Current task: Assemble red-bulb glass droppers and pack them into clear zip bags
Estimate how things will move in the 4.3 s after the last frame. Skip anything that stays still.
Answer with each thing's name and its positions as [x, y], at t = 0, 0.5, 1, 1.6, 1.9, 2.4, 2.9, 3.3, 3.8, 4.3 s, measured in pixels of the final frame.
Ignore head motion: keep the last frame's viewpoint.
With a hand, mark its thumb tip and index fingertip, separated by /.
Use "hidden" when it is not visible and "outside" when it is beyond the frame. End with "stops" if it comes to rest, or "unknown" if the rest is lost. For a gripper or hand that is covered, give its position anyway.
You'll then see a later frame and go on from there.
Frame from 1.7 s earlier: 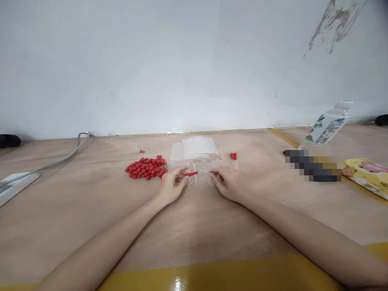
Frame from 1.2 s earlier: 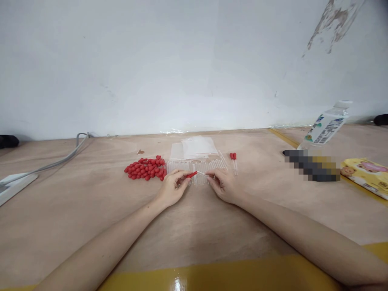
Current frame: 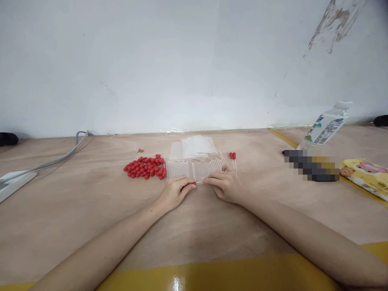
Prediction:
red rubber bulb: [193, 184] [193, 185] [193, 188] [194, 182] [194, 184] [228, 151] [225, 156] [225, 151] [225, 156] [224, 156]
clear glass dropper tube: [202, 184] [202, 184] [203, 187] [204, 181] [204, 182] [236, 157] [227, 165] stops
left hand: [195, 185]/[197, 184] [195, 187]/[197, 184] [196, 190]/[200, 188] [191, 185]/[196, 180] [193, 187]/[196, 181] [191, 184]/[190, 176] [191, 185]/[192, 173] [191, 185]/[193, 173] [190, 181]/[189, 173] [164, 168]/[156, 174]
right hand: [212, 181]/[203, 183] [209, 183]/[206, 184] [205, 187]/[205, 191] [208, 182]/[205, 182] [209, 182]/[206, 182] [233, 156]/[237, 161] [230, 159]/[232, 160] [224, 154]/[223, 154] [221, 146]/[223, 150] [218, 170]/[217, 170]

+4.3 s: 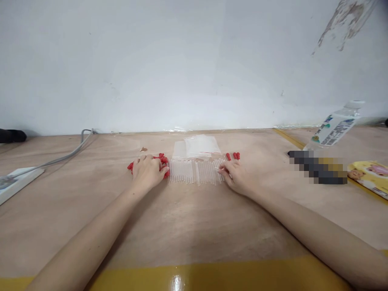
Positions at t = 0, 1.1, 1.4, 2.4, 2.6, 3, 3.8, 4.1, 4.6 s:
red rubber bulb: hidden [196, 176] [195, 177] [194, 184] [194, 185] [194, 188] [200, 172] [232, 152] [231, 154]
clear glass dropper tube: [221, 169] [208, 176] [207, 178] [205, 183] [204, 184] [204, 187] [211, 175] [238, 157] hidden
left hand: [167, 166]/[160, 172] [192, 181]/[193, 182] [194, 181]/[196, 174] [199, 187]/[199, 185] [199, 188]/[199, 186] [200, 190]/[200, 190] [196, 182]/[194, 167] [190, 177]/[187, 161] [178, 166]/[173, 157]
right hand: [221, 169]/[220, 170] [215, 180]/[209, 177] [213, 183]/[209, 182] [211, 185]/[206, 183] [211, 185]/[210, 185] [209, 185]/[208, 187] [216, 174]/[215, 179] [235, 157]/[240, 164] [229, 161]/[232, 164]

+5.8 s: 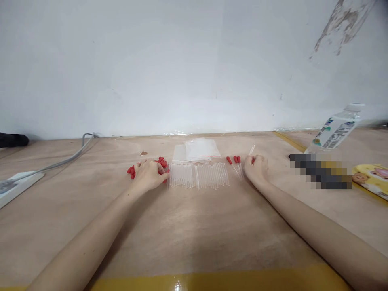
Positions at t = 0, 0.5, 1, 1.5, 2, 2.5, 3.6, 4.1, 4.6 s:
red rubber bulb: hidden [196, 184] [197, 186] [196, 187] [193, 185] [192, 183] [195, 190] [195, 192] [224, 150]
clear glass dropper tube: [252, 151] [251, 147] [245, 153] [245, 148] [208, 179] [204, 181] [204, 188] [205, 191] [229, 159]
red-bulb glass dropper: [253, 162] [240, 161] [239, 162] [232, 159] stops
left hand: [168, 174]/[163, 178] [193, 185]/[193, 184] [195, 190]/[202, 186] [195, 190]/[200, 188] [197, 188]/[195, 187] [195, 185]/[194, 185] [199, 192]/[200, 192] [200, 193]/[200, 194] [188, 182]/[187, 169]
right hand: [248, 158]/[247, 161] [247, 153]/[247, 154] [246, 154]/[242, 158] [246, 152]/[242, 153] [216, 182]/[212, 181] [212, 185]/[209, 184] [212, 188]/[208, 190] [209, 189]/[212, 197] [227, 162]/[231, 170]

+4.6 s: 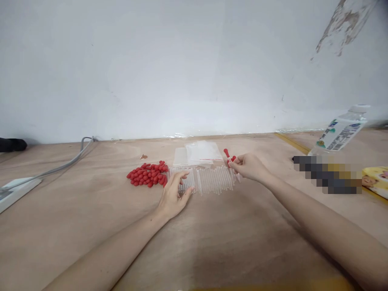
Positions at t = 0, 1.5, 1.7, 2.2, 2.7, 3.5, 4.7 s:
red rubber bulb: [227, 153] [225, 162] stops
red rubber bulb: hidden hidden hidden [153, 163] [156, 161] [193, 189] [194, 197]
clear glass dropper tube: hidden hidden [227, 173] [213, 181] [214, 180] [205, 191] [205, 197]
left hand: [190, 187]/[189, 174] [164, 172]/[160, 174] [165, 169]/[162, 168] [162, 165]/[157, 168] [166, 161]/[164, 162] [197, 194]/[195, 189] [199, 200]/[199, 199]
right hand: [229, 166]/[234, 173] [229, 177]/[235, 180] [227, 175]/[232, 179] [220, 186]/[214, 182] [222, 184]/[216, 182] [212, 194]/[207, 192] [211, 195]/[208, 201]

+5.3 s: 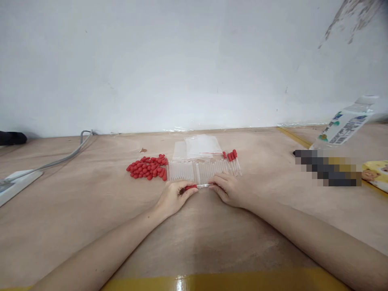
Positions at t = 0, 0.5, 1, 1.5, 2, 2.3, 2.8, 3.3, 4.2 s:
red rubber bulb: [192, 187] [192, 191] [224, 148] [226, 153] [226, 153] [226, 153] hidden hidden hidden
clear glass dropper tube: [204, 186] [203, 190] [232, 156] hidden hidden hidden hidden hidden hidden
red rubber bulb: hidden hidden hidden hidden hidden hidden hidden [173, 157] [192, 185]
clear glass dropper tube: hidden hidden hidden hidden hidden [226, 169] [216, 167] [211, 170] [204, 185]
left hand: [197, 189]/[198, 188] [198, 193]/[199, 192] [193, 190]/[196, 182] [195, 193]/[198, 189] [195, 194]/[199, 190] [186, 180]/[186, 180] [163, 156]/[160, 156] [173, 159]/[174, 158] [194, 187]/[196, 186]
right hand: [212, 186]/[209, 186] [208, 189]/[207, 193] [229, 159]/[234, 165] [230, 161]/[237, 168] [229, 171]/[234, 178] [228, 168]/[234, 174] [223, 171]/[217, 168] [221, 175]/[214, 171] [211, 187]/[206, 187]

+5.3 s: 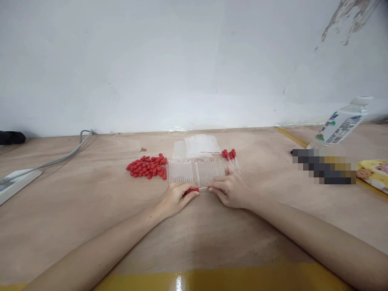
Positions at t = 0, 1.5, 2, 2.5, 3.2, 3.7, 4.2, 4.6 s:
red rubber bulb: [193, 190] [221, 147] [224, 153] stops
clear glass dropper tube: [204, 188] [231, 155] [228, 163] hidden hidden hidden hidden hidden
clear glass dropper tube: hidden hidden hidden hidden [222, 166] [213, 167] [209, 172] [205, 177]
left hand: [197, 191]/[199, 191] [190, 186]/[190, 172] unknown
right hand: [212, 187]/[211, 191] [231, 156]/[230, 160] [233, 159]/[238, 166] [227, 168]/[228, 172] [224, 164]/[223, 166] [218, 174]/[212, 170] [218, 177]/[211, 173] [213, 182]/[207, 180]

